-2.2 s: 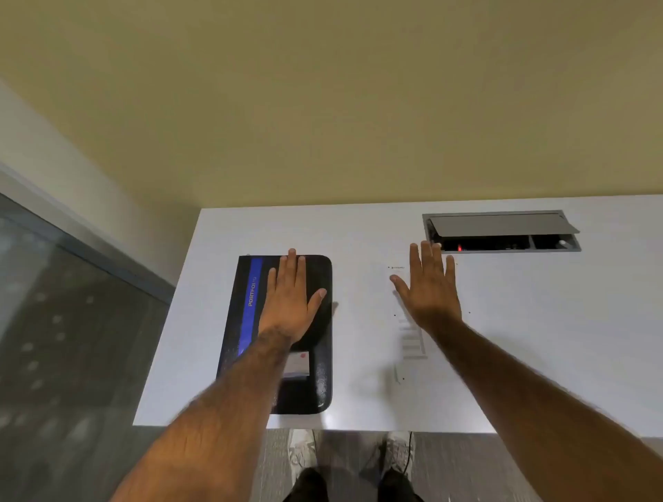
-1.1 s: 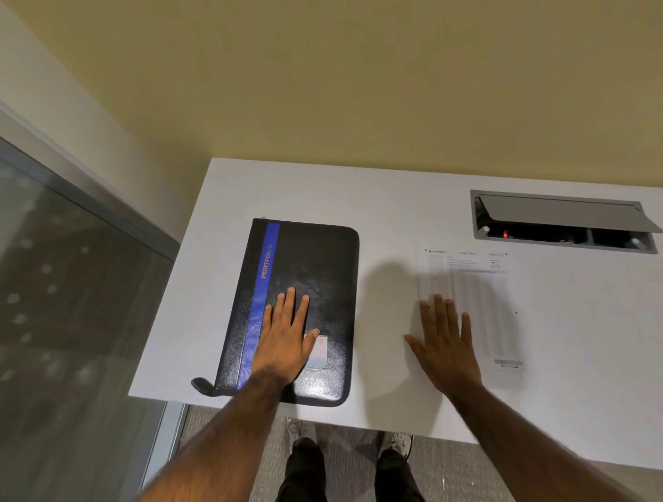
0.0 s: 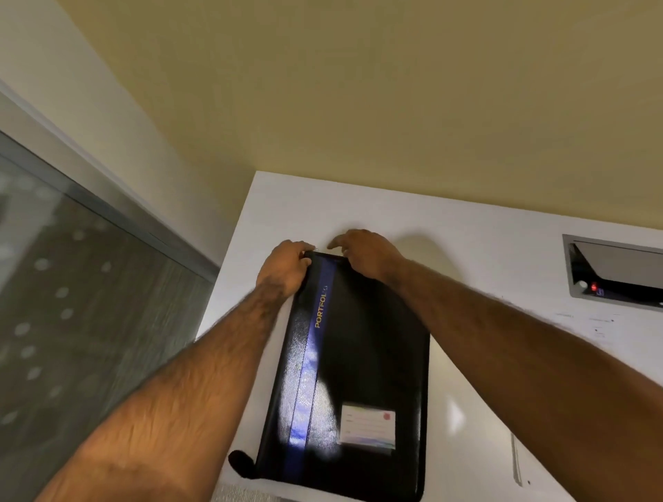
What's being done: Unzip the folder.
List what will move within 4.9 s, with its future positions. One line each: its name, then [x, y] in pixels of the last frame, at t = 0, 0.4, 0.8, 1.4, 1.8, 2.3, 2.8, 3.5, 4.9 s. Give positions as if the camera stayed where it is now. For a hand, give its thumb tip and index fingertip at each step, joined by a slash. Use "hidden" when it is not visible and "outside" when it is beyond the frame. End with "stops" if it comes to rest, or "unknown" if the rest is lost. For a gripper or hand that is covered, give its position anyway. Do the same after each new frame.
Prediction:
left hand: [306, 258]/[312, 249] [306, 254]/[308, 250] [304, 250]/[308, 249] [304, 251]/[308, 252] [304, 251]/[308, 251] [300, 250]/[309, 252] [299, 252]/[309, 255] [411, 268]/[419, 265] [422, 291]/[414, 265]
right hand: [352, 251]/[330, 246] [334, 249]/[314, 248] [323, 247]/[322, 254] [333, 251]/[328, 253] [321, 248]/[320, 248] [368, 251]/[365, 250] [426, 266]/[423, 267] [438, 280]/[428, 279] [438, 396]/[427, 391]

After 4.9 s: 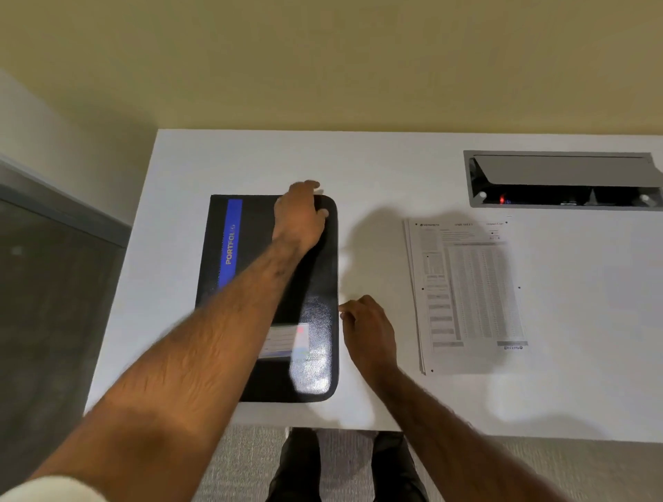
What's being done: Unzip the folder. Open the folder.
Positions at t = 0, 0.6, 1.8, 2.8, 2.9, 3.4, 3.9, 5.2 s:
left hand: [324, 218]/[315, 196] [303, 400]/[265, 337] [302, 394]/[262, 342] [340, 384]/[337, 414] [337, 377]/[339, 411] [320, 393]/[325, 403] [232, 410]/[232, 420] [219, 325]/[226, 323]
right hand: [348, 313]/[340, 311] [352, 301]/[346, 307] [344, 381]/[342, 380] [318, 319]/[322, 316] [317, 318]/[322, 314] [320, 311]/[324, 309] [323, 313]/[330, 310] [300, 301]/[312, 311]

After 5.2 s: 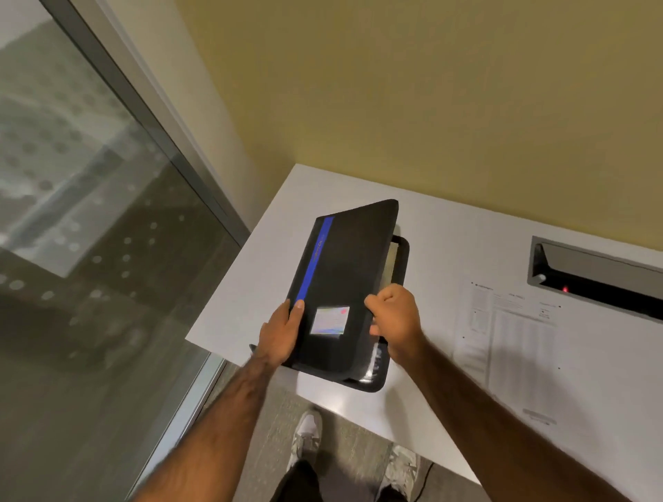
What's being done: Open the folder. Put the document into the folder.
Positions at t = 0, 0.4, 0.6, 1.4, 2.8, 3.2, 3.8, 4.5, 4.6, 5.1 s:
black zip portfolio folder with blue stripe: [342, 292] [322, 297] [312, 297] [320, 303] stops
stack of printed paper sheets: [508, 354] [508, 354] [508, 354] [508, 354] [508, 354] [508, 354] [512, 356] [593, 327] [599, 327] [590, 347]
left hand: [303, 300]/[303, 304] [304, 234]/[321, 252] [286, 245]/[293, 248] [244, 247]/[242, 252] [454, 363]/[455, 339] [458, 358]/[462, 335] [464, 363]/[465, 336] [572, 302]/[574, 284] [578, 310]/[576, 290] [572, 319]/[572, 306]
right hand: [365, 300]/[372, 308] [288, 278]/[294, 283] [283, 290]/[285, 287] [416, 352]/[423, 340] [539, 330]/[552, 305] [541, 324]/[556, 299] [557, 366]/[546, 352] [634, 353]/[647, 332] [641, 352]/[660, 334] [645, 372]/[652, 346]

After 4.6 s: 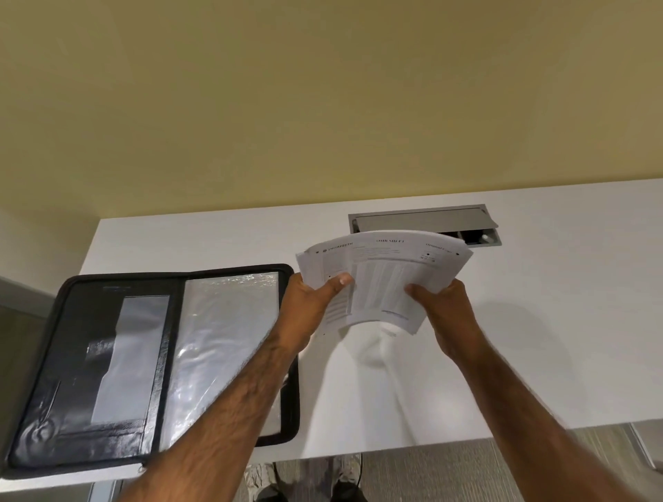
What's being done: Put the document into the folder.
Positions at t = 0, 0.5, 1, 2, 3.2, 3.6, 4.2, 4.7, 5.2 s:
stack of printed paper sheets: [379, 282] [379, 300] [378, 299] [297, 238] [199, 219] [203, 229] [210, 233] [217, 235] [221, 251]
left hand: [347, 279]/[343, 262] [346, 288]/[345, 277] [344, 293]/[343, 282] [201, 291]/[208, 289] [201, 280]/[209, 287] [235, 279]/[235, 282] [256, 283]/[252, 284] [254, 266]/[254, 270] [247, 258]/[253, 266]
right hand: [406, 290]/[407, 272] [414, 303]/[406, 283] [409, 308]/[403, 293] [320, 228]/[309, 223] [218, 203]/[213, 204] [223, 214]/[219, 212] [232, 216]/[228, 212] [240, 217]/[237, 212] [251, 237]/[246, 235]

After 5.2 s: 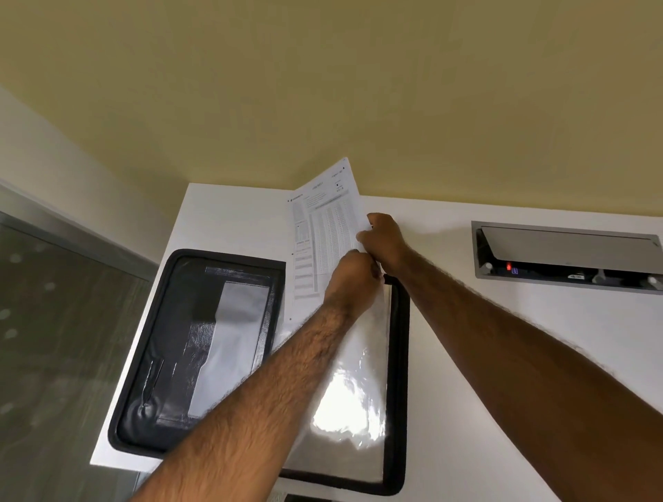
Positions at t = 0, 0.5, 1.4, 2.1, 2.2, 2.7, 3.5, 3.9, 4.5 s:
black zip portfolio folder with blue stripe: [265, 362] [265, 362] [265, 362] [265, 362] [265, 362] [278, 358] [284, 352] [286, 344] [292, 338]
stack of printed paper sheets: [326, 248] [328, 278] [342, 316] [343, 330] [341, 332] [348, 364] [347, 353] stops
left hand: [365, 268]/[370, 278] [379, 270]/[380, 275] [375, 259]/[380, 268] [360, 236]/[357, 248] [360, 239]/[359, 250] [358, 281]/[357, 272] [322, 355]/[296, 328] [321, 352]/[298, 318] [164, 381]/[149, 388]
right hand: [367, 240]/[362, 238] [365, 229]/[363, 230] [381, 270]/[374, 283] [385, 275]/[387, 286] [386, 274]/[385, 282] [385, 275]/[379, 273] [377, 266]/[390, 273] [404, 269]/[399, 279] [380, 345]/[385, 321]

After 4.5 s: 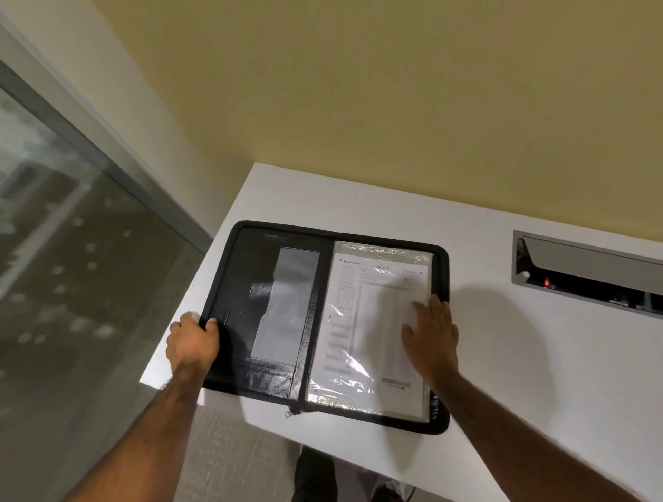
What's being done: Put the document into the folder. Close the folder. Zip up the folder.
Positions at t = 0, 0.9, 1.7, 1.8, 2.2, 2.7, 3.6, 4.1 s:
black zip portfolio folder with blue stripe: [319, 321] [331, 312] [389, 324] [389, 327] [387, 326] [390, 313] [395, 309] [396, 310]
left hand: [211, 323]/[197, 328] [264, 261]/[279, 258] [369, 359]/[358, 323] [340, 372]/[333, 335] [306, 382]/[333, 348] [287, 372]/[310, 360] [291, 395]/[306, 396] [286, 387]/[296, 394]
right hand: [409, 326]/[416, 307] [313, 290]/[320, 262] [438, 342]/[442, 321] [441, 355]/[447, 338] [440, 385]/[446, 364] [441, 368]/[451, 352] [300, 399]/[308, 400] [311, 390]/[313, 396]

